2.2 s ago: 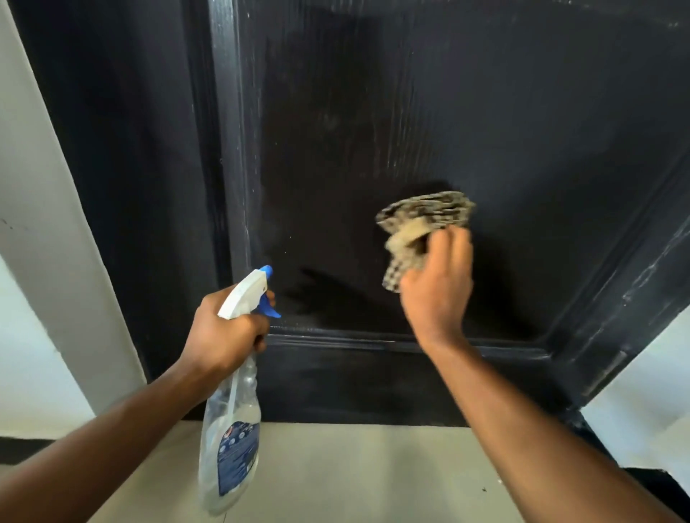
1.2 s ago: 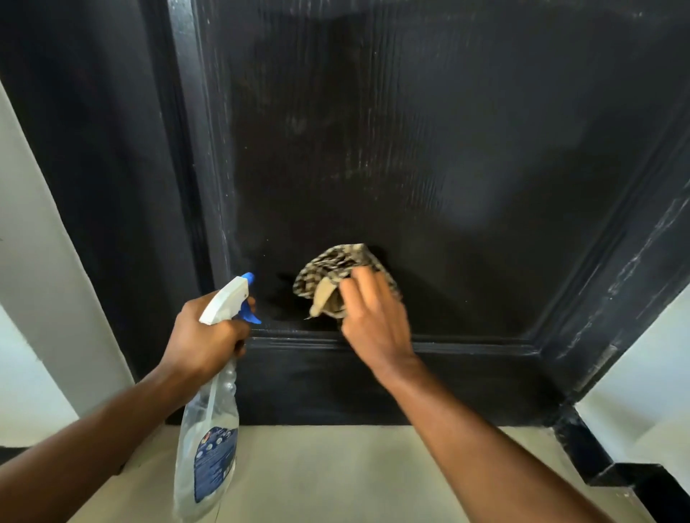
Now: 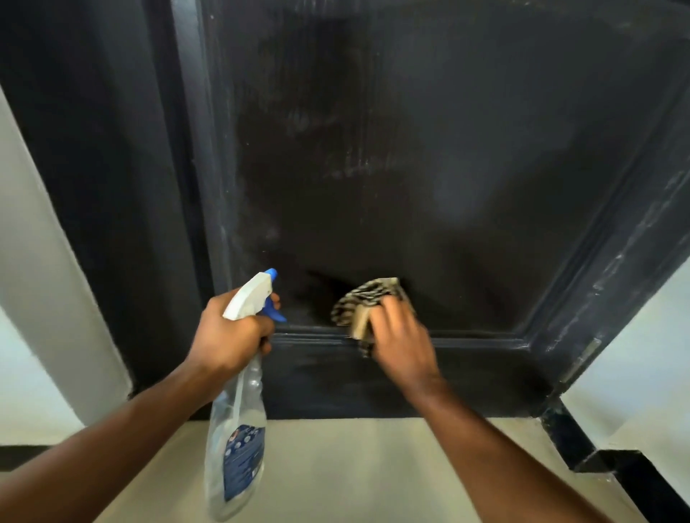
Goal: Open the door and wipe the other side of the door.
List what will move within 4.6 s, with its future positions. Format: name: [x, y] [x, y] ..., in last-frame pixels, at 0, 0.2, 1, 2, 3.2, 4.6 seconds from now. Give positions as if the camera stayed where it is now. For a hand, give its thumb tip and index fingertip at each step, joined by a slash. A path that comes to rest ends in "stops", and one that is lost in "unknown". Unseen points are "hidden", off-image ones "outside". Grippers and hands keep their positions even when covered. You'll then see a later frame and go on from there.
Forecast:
clear spray bottle with white and blue trigger: [239, 401] [247, 403] [474, 394] [563, 382] [607, 299] [572, 285]
checkered rag: [369, 306] [422, 308] [582, 287] [598, 277] outside [634, 191]
left hand: [266, 333]/[281, 309] [281, 335]/[291, 313] [490, 359]/[509, 339] [575, 340]/[597, 324] [628, 269]/[650, 253] [602, 244]/[622, 228]
right hand: [375, 327]/[372, 319] [434, 331]/[431, 314] [586, 309]/[592, 291] [594, 291]/[597, 271] outside [646, 215]/[637, 184]

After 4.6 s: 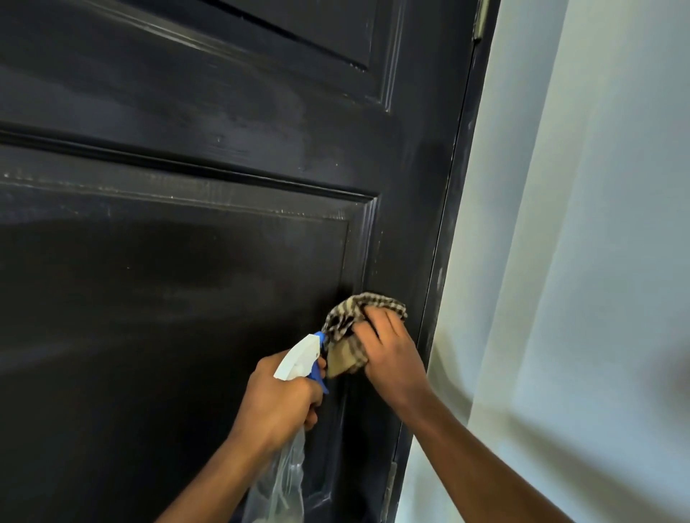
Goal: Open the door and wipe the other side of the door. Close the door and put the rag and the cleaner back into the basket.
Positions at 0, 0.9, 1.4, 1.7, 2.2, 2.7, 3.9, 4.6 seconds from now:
clear spray bottle with white and blue trigger: [285, 458] [250, 451] [68, 186] outside hidden hidden hidden hidden
checkered rag: [356, 327] [367, 249] [370, 142] [87, 54] outside hidden hidden hidden
left hand: [314, 398]/[327, 378] [278, 378]/[296, 348] [110, 245]/[151, 152] unknown
right hand: [371, 347]/[355, 321] [358, 266]/[370, 248] [350, 161]/[368, 145] [103, 91]/[87, 48] outside unknown

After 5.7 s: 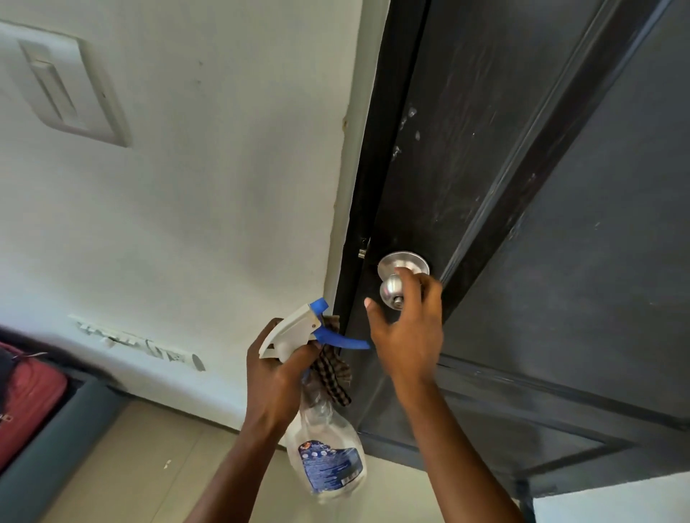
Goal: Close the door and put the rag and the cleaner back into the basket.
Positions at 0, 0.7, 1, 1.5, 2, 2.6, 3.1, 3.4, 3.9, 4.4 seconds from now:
clear spray bottle with white and blue trigger: [318, 415] [207, 466] [215, 475] [228, 477] [232, 460] [245, 408] [257, 389] [250, 404] [235, 451] [222, 455]
checkered rag: [333, 367] [252, 415] [261, 430] [277, 435] [279, 417] [286, 373] [300, 358] [293, 371] [283, 413] [270, 426]
black paneled door with silver knob: [544, 270] [573, 298] [604, 336] [646, 357] [619, 313] [583, 261] [585, 261] [589, 261] [594, 302] [629, 338]
left hand: [316, 348]/[314, 335] [235, 391]/[244, 376] [240, 400]/[257, 381] [258, 403]/[276, 384] [263, 388]/[279, 372] [270, 349]/[286, 331] [289, 333]/[303, 313] [282, 345]/[297, 325] [271, 386]/[288, 363] [264, 390]/[261, 391]
right hand: [367, 301]/[394, 271] [395, 312]/[413, 322] [412, 381]/[421, 389] [424, 438]/[429, 442] [403, 340]/[411, 351] [396, 263]/[412, 270] [393, 260]/[409, 267] [390, 263]/[409, 270] [390, 319]/[409, 323] [412, 436]/[418, 446]

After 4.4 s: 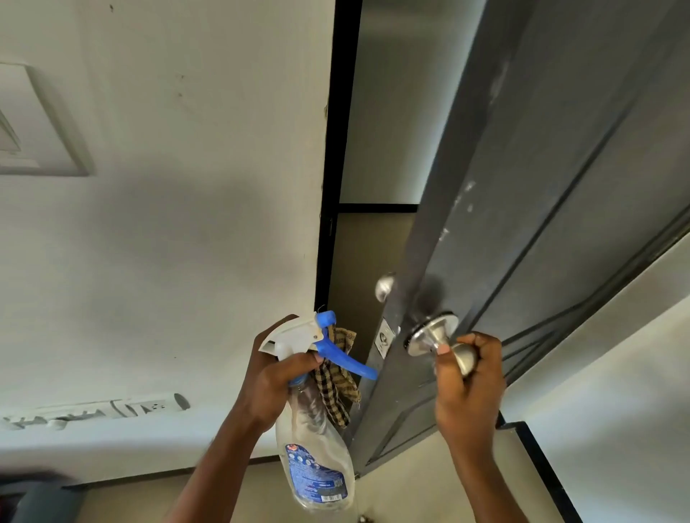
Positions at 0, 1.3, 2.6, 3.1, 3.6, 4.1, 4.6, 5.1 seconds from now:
clear spray bottle with white and blue trigger: [309, 418] [292, 374] [285, 435] [305, 488] outside outside hidden hidden
checkered rag: [339, 380] [319, 336] [311, 383] [341, 416] [488, 521] outside hidden hidden
black paneled door with silver knob: [539, 232] [492, 196] [489, 204] stops
left hand: [318, 358]/[322, 353] [300, 316]/[300, 298] [288, 358]/[288, 338] [319, 410]/[311, 363] [459, 489]/[477, 472] outside unknown
right hand: [439, 345]/[449, 347] [368, 234]/[381, 237] [319, 396]/[300, 350] [323, 414]/[316, 392] outside/[489, 481] outside unknown

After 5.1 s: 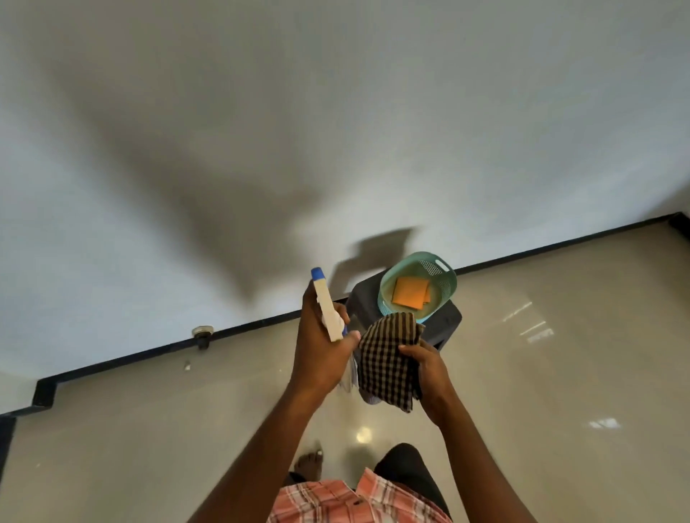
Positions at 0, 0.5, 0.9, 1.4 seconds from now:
clear spray bottle with white and blue trigger: [340, 345] [431, 258] [425, 260] [412, 271]
checkered rag: [388, 360] [457, 284] [453, 271] [432, 276]
left hand: [359, 330]/[326, 277] [440, 254]/[422, 221] [435, 265]/[421, 237] [423, 273]/[397, 252]
right hand: [401, 347]/[396, 338] [466, 275]/[457, 271] [458, 262]/[450, 260] [433, 270]/[428, 266]

